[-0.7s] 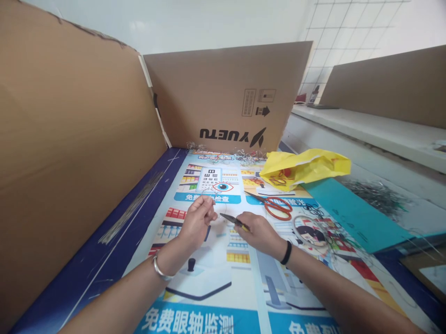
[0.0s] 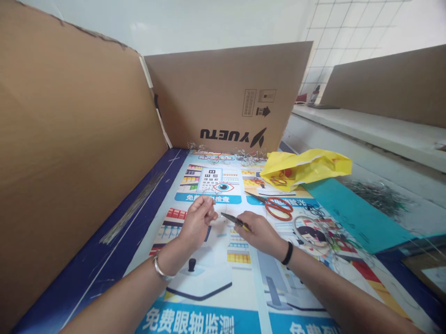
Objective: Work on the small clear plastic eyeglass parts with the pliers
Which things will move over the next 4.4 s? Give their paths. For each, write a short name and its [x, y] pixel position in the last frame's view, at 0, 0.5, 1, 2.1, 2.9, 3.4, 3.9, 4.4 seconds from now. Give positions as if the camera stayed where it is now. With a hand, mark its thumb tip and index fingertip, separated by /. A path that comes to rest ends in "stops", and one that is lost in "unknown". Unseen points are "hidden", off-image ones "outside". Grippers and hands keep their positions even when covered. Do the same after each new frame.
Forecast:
yellow-handled pliers: [242, 224] [243, 224] [243, 225] [242, 224] [252, 213] stops
left hand: [212, 198]/[212, 207] [211, 198]/[212, 206] [212, 198]/[212, 206] [212, 198]/[212, 206] [218, 207]/[217, 213] [215, 209]/[215, 212] [212, 210]/[210, 215] [211, 211]/[210, 214]
right hand: [237, 227]/[239, 230] [238, 226]/[238, 229] [237, 228]/[238, 229] [237, 226]/[239, 230] [239, 220]/[231, 216] [234, 224]/[224, 224] [238, 223]/[229, 222] [228, 224]/[229, 227]

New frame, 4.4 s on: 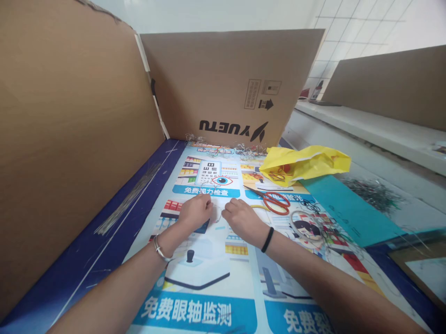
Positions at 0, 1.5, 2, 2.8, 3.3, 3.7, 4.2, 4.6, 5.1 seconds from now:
left hand: [209, 204]/[208, 207] [211, 224]/[218, 207] [212, 224]/[218, 207] [215, 225]/[219, 209] [212, 224]/[218, 207] [212, 223]/[218, 208] [212, 223]/[214, 210] stops
right hand: [227, 217]/[227, 220] [217, 226]/[220, 208] [219, 224]/[224, 211] [219, 223]/[217, 208] [218, 226]/[222, 211] stops

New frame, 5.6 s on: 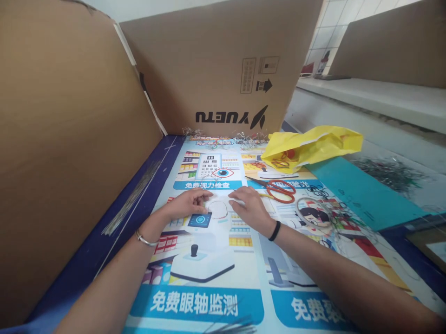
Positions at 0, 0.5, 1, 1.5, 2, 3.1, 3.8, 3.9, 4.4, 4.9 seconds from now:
left hand: [209, 212]/[214, 197] [214, 217]/[222, 199] [215, 218]/[222, 201] [216, 208]/[220, 206] [223, 212]/[228, 215] [222, 213]/[227, 216] [222, 212]/[224, 215] [222, 213]/[225, 217] [212, 200]/[214, 201] [217, 212]/[222, 201]
right hand: [231, 201]/[230, 198] [226, 214]/[222, 208] [227, 212]/[223, 204] [229, 210]/[229, 214] [230, 210]/[230, 213] [230, 211]/[232, 214] [231, 211]/[231, 214] [231, 210]/[231, 213] [237, 200]/[235, 203] [234, 203]/[232, 206]

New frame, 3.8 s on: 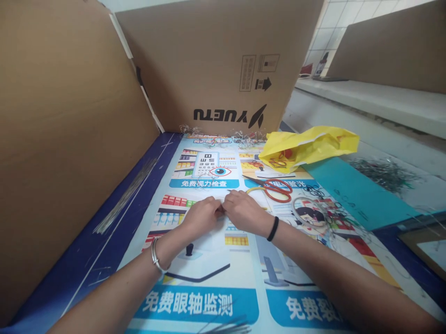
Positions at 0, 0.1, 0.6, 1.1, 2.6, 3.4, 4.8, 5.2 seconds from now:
short thin wire piece: hidden hidden hidden hidden hidden [228, 265] [220, 252] [215, 233]
left hand: [218, 211]/[220, 214] [218, 213]/[221, 216] [208, 199]/[211, 200] [213, 211]/[218, 201] outside/[226, 302] [229, 281]/[231, 277] [210, 267]/[210, 266] [207, 244]/[205, 245]
right hand: [228, 210]/[227, 213] [227, 209]/[227, 212] [234, 200]/[232, 202] [231, 202]/[228, 205] [230, 205]/[225, 203] [238, 284]/[243, 273] [233, 259]/[235, 260] [225, 240]/[222, 239]

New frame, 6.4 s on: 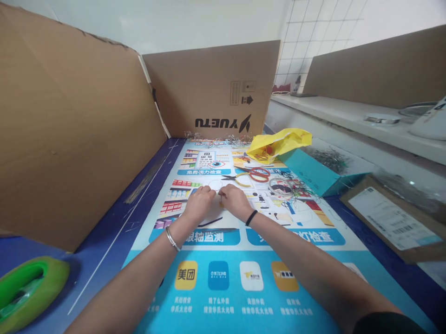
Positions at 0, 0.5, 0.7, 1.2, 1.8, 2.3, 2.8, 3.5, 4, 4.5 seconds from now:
short thin wire piece: [217, 192] [216, 193] [216, 193] [216, 192] [216, 192] [217, 192] [205, 194] [205, 195] hidden hidden
short thin wire piece: hidden hidden hidden hidden hidden hidden hidden [216, 228] [221, 205] [221, 200]
left hand: [210, 197]/[213, 198] [210, 195]/[213, 197] [213, 196]/[214, 196] [217, 194]/[215, 194] [218, 194]/[215, 195] [218, 195]/[214, 193] [201, 195]/[203, 194] [203, 194]/[202, 196] [213, 207]/[218, 212] [213, 205]/[214, 207]
right hand: [225, 195]/[220, 196] [222, 197]/[219, 195] [220, 196]/[219, 194] [219, 195]/[220, 193] [218, 196]/[219, 194] [219, 196]/[219, 193] [227, 220]/[229, 222] [230, 228]/[229, 230] [233, 207]/[231, 210] [230, 203]/[228, 207]

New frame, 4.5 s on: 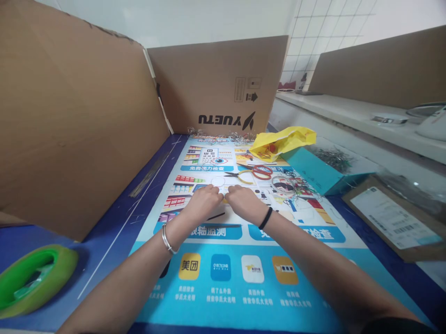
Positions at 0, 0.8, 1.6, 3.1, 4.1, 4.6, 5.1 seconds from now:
short thin wire piece: [224, 196] [221, 194] [220, 192] [219, 192] [200, 191] hidden hidden
short thin wire piece: hidden hidden hidden hidden [219, 222] [223, 203] [224, 198]
left hand: [216, 200]/[217, 203] [215, 199]/[215, 201] [216, 193]/[218, 194] [219, 191]/[218, 191] [196, 192]/[197, 192] [219, 206]/[222, 209] [216, 202]/[218, 205]
right hand: [232, 199]/[231, 202] [228, 199]/[226, 201] [224, 196]/[222, 195] [220, 195]/[223, 194] [232, 223]/[231, 226] [234, 207]/[234, 210] [232, 202]/[230, 203]

